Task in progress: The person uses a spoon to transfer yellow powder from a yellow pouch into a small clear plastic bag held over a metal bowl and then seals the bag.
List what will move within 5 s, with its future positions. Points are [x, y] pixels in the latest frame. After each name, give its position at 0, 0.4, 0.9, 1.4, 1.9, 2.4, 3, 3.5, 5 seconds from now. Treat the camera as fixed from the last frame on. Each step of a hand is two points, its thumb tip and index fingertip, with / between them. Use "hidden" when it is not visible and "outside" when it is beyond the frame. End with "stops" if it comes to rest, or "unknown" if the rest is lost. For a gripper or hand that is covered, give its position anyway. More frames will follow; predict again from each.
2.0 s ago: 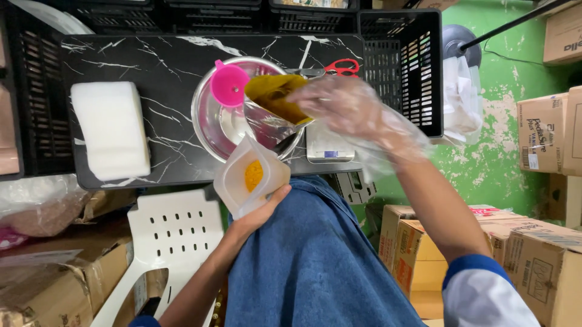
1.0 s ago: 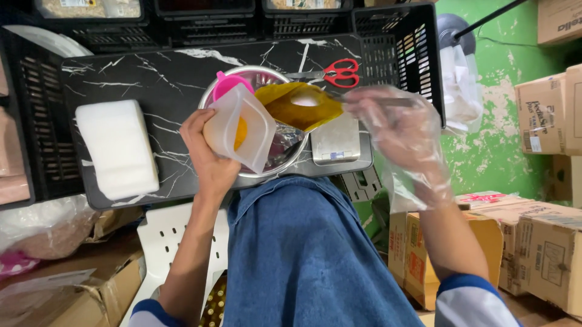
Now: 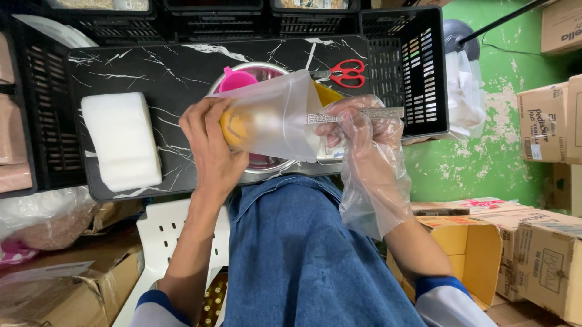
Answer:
small clear plastic zip bag: [268, 118] [254, 108] [205, 117] [338, 156] [321, 122] [318, 119] [318, 119] [323, 130] [235, 149]
metal spoon: [327, 118] [358, 110] [333, 110] [335, 97] [335, 97] [335, 97] [335, 97] [307, 99] [330, 94]
left hand: [235, 135]/[231, 98] [230, 129]/[215, 99] [214, 142]/[186, 117] [338, 178]/[332, 135] [315, 157]/[300, 113] [296, 160]/[285, 134] [319, 158]/[299, 112] [326, 163]/[329, 108] [274, 164]/[217, 118]
right hand: [349, 108]/[335, 117] [383, 112]/[367, 117] [336, 119]/[346, 102] [376, 137]/[369, 119] [359, 128]/[356, 110] [359, 126]/[359, 104] [350, 96]/[347, 80] [307, 85]/[321, 99] [339, 94]/[330, 91]

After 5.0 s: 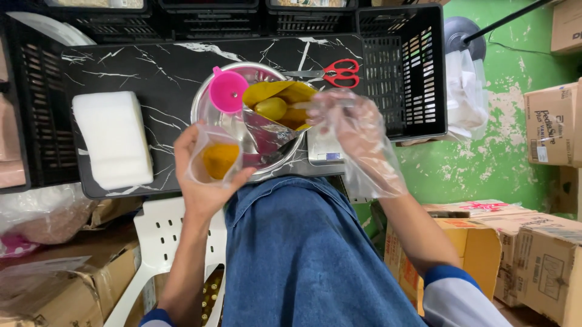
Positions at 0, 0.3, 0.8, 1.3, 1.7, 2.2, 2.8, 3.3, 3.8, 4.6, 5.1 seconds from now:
small clear plastic zip bag: [216, 156] [209, 137] [212, 135] [224, 121] [241, 116] [240, 117] [241, 117] [243, 118] [234, 141] [313, 140] [314, 127]
metal spoon: [302, 106] [331, 108] [303, 111] [343, 118] [315, 129] [314, 129] [316, 124] [319, 119] [299, 113] [293, 115] [293, 115]
left hand: [258, 171]/[199, 124] [248, 148]/[189, 102] [247, 147]/[190, 101] [255, 135]/[205, 90] [269, 130]/[229, 84] [270, 132]/[231, 86] [268, 134]/[232, 89] [270, 135]/[232, 90] [272, 168]/[227, 102] [336, 178]/[323, 104] [335, 151]/[314, 99]
right hand: [325, 100]/[316, 97] [357, 110]/[344, 108] [326, 97]/[316, 101] [385, 129]/[367, 117] [349, 132]/[331, 127] [355, 128]/[335, 124] [366, 117]/[349, 111] [382, 111]/[366, 105] [328, 108]/[320, 105] [349, 151]/[361, 122] [342, 145]/[374, 92]

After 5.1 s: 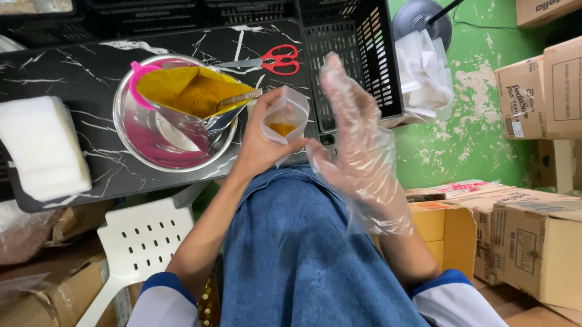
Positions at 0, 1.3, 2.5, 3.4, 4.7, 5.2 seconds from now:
small clear plastic zip bag: [285, 120] [272, 118] [301, 90] [301, 104] [407, 98] [342, 128]
small clear plastic zip bag: hidden hidden hidden hidden [88, 156] [66, 173]
left hand: [307, 141]/[281, 91] [254, 123]/[254, 99] [265, 119]/[256, 134] [222, 103]/[218, 128] [124, 163]/[80, 163] [70, 185]/[74, 188]
right hand: [306, 133]/[327, 75] [307, 145]/[305, 123] [342, 162]/[425, 86] [358, 76]/[377, 59] [433, 82]/[432, 94] [347, 139]/[354, 140]

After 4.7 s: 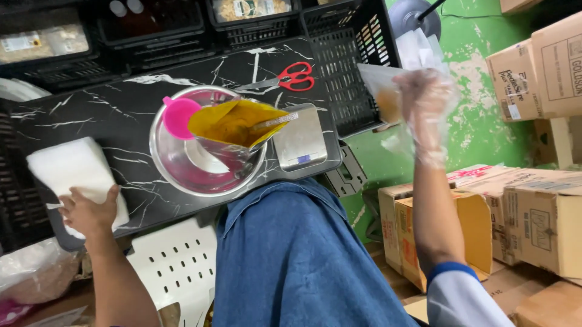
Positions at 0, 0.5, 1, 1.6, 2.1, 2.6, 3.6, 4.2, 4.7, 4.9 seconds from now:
small clear plastic zip bag: [386, 93] [329, 127] hidden hidden hidden hidden hidden [317, 125] stops
small clear plastic zip bag: [77, 182] [57, 201] [108, 117] [238, 146] [196, 89] [215, 90] [101, 30] [64, 33] [74, 56] [81, 57]
left hand: [115, 185]/[70, 189] [63, 213]/[66, 215] [67, 189]/[75, 196] [168, 143]/[135, 93] [240, 177]/[216, 185] [218, 174]/[202, 181] [166, 81]/[175, 97] [129, 114]/[126, 64] outside outside
right hand: [409, 75]/[408, 86] [335, 137]/[342, 138] [342, 91]/[300, 78] [260, 116]/[250, 115] [188, 149]/[198, 108] [237, 152]/[243, 146] [185, 1]/[213, 16] [174, 25]/[206, 30] [228, 113]/[188, 63] [264, 108]/[261, 109]

